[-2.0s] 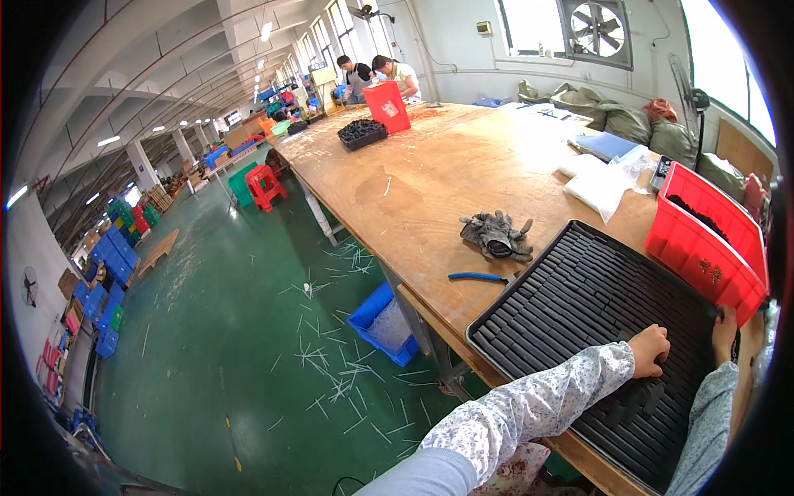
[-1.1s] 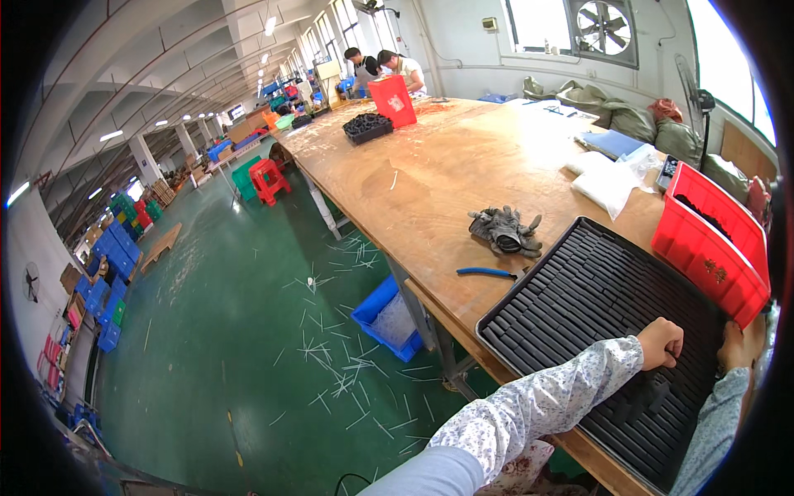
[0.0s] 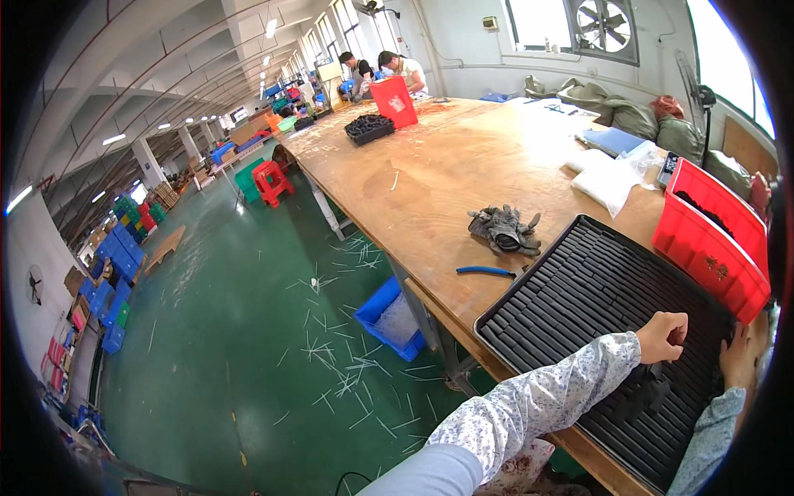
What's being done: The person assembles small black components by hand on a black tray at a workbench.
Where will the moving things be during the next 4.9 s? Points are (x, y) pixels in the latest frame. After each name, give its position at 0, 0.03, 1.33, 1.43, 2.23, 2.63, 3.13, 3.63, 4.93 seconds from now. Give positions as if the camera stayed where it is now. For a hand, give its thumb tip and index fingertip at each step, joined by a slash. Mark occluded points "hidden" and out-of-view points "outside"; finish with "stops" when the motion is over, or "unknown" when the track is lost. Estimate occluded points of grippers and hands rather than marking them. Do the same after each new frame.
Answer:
small black sleeve: hidden hidden hidden hidden hidden hidden (669, 357) (677, 376) (732, 328)
left hand: (677, 352)/(676, 341) (678, 352)/(675, 341) (676, 357)/(674, 347) (677, 357)/(675, 346) (674, 352)/(666, 344) (668, 368)/(669, 351) (667, 367)/(664, 359) (667, 389)/(667, 377) (660, 382)/(668, 365)
right hand: (729, 348)/(740, 329) (730, 346)/(742, 328) (735, 341)/(740, 327) (737, 339)/(741, 328) (697, 347)/(697, 356) (683, 365)/(686, 367) (692, 358)/(691, 361) (682, 371)/(689, 367) (731, 324)/(732, 324)

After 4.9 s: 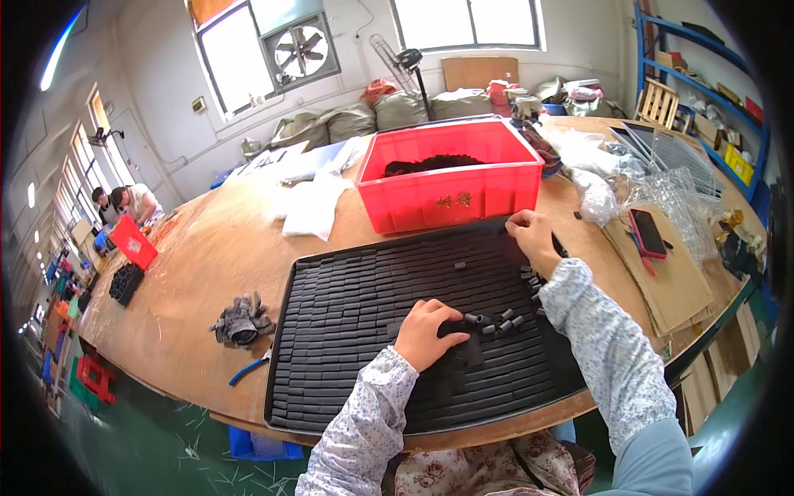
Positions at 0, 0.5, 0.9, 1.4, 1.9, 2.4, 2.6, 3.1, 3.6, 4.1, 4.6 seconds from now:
small black sleeve: hidden hidden hidden (462, 309) (465, 308) (515, 304) (568, 349) hidden hidden hidden hidden
small black sleeve: hidden hidden hidden hidden hidden hidden hidden hidden hidden (448, 348) (496, 356)
left hand: (464, 334)/(458, 317) (464, 341)/(458, 326) (461, 326)/(441, 331) (464, 322)/(451, 313) (472, 324)/(462, 315) (463, 321)/(459, 314) (464, 328)/(462, 317) (468, 363)/(465, 344) (472, 370)/(472, 348) (472, 362)/(459, 348) (482, 367)/(456, 373)
right hand: (506, 225)/(508, 223) (487, 233)/(490, 231) (456, 274)/(445, 267) (459, 301)/(466, 295) (474, 305)/(474, 300) (526, 310)/(527, 307) (572, 352)/(573, 345) (560, 374)/(557, 368) (519, 332)/(512, 323) (528, 376)/(534, 367) (507, 356)/(512, 347)

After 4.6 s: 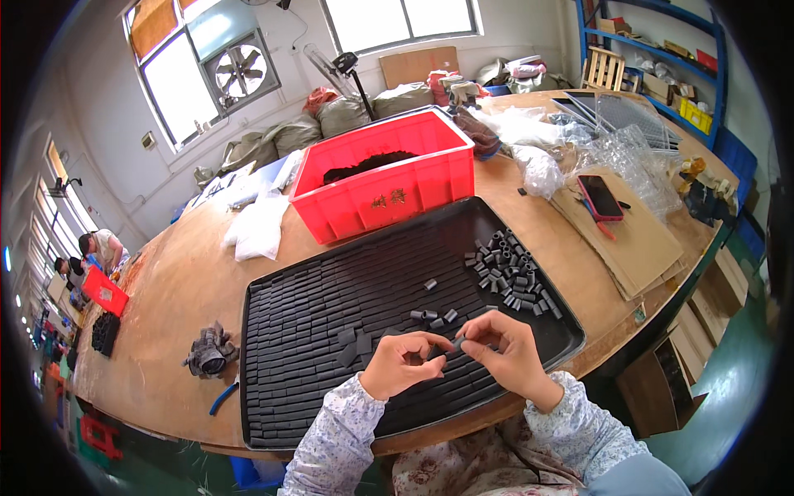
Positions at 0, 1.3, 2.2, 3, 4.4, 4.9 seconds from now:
small dark grey tube: (491, 308) (491, 308) (491, 308) (491, 308) hidden (428, 396)
small dark grey tube: (450, 315) (450, 315) (451, 312) (445, 398) hidden hidden
small black sleeve: (454, 347) (521, 361) hidden hidden hidden hidden
left hand: (442, 360)/(417, 369) (415, 397)/(409, 376) (405, 400)/(391, 411) (444, 412)/(440, 401) (429, 399)/(420, 399) (432, 411)/(422, 407)
right hand: (465, 345)/(468, 336) (529, 353)/(527, 349) (468, 325)/(455, 312) (453, 398)/(453, 388) (505, 324)/(491, 307) (437, 398)/(433, 389)

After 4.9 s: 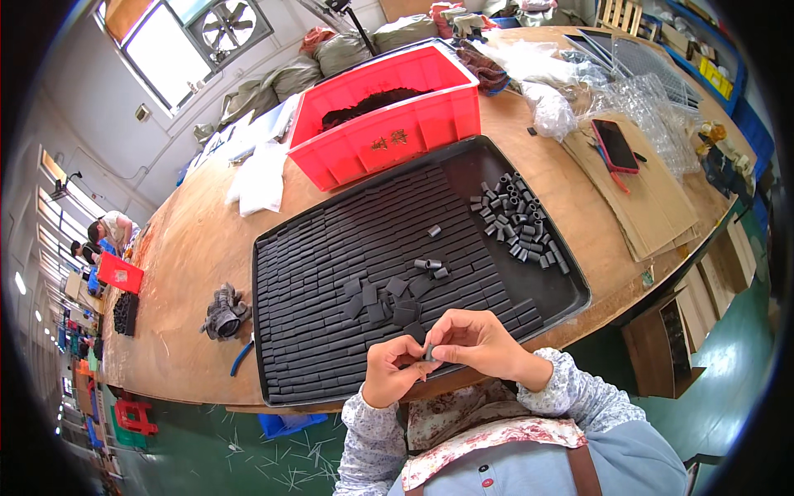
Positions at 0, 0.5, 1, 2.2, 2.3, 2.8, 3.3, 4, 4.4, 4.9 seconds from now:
small dark grey tube: (435, 264) (435, 264) (435, 264) (435, 264) (435, 264) (441, 309) (420, 347) (425, 335) (419, 346) (499, 277)
small black sleeve: hidden hidden hidden hidden hidden hidden (413, 348) (426, 335) (420, 347) (500, 277)
left hand: (435, 363)/(426, 359) (438, 359)/(430, 353) (442, 362)/(431, 355) (425, 348)/(413, 337) (424, 345)/(415, 331) (410, 341)/(398, 340) (409, 339)/(402, 328) (428, 353)/(417, 337) (422, 361)/(411, 351) (418, 337)/(413, 320)
right hand: (437, 355)/(434, 346) (442, 350)/(439, 341) (449, 350)/(438, 335) (494, 287)/(486, 282) (465, 291)/(447, 278) (446, 316)/(442, 307) (425, 358)/(425, 347) (432, 331)/(430, 321) (423, 345)/(422, 338) (498, 282)/(500, 275)

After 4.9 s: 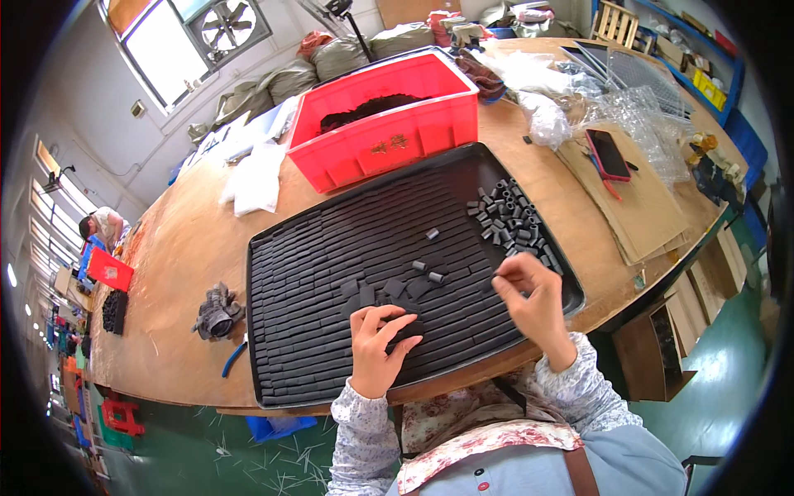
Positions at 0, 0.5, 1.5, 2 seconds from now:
small dark grey tube: (435, 277) (435, 277) (439, 321) (491, 270)
left hand: (417, 337)/(413, 320) (418, 340)/(406, 339) (420, 343)/(411, 326) (407, 327)/(405, 320)
right hand: (498, 283)/(500, 276) (489, 289)/(485, 277) (451, 321)/(452, 313) (494, 275)/(489, 267)

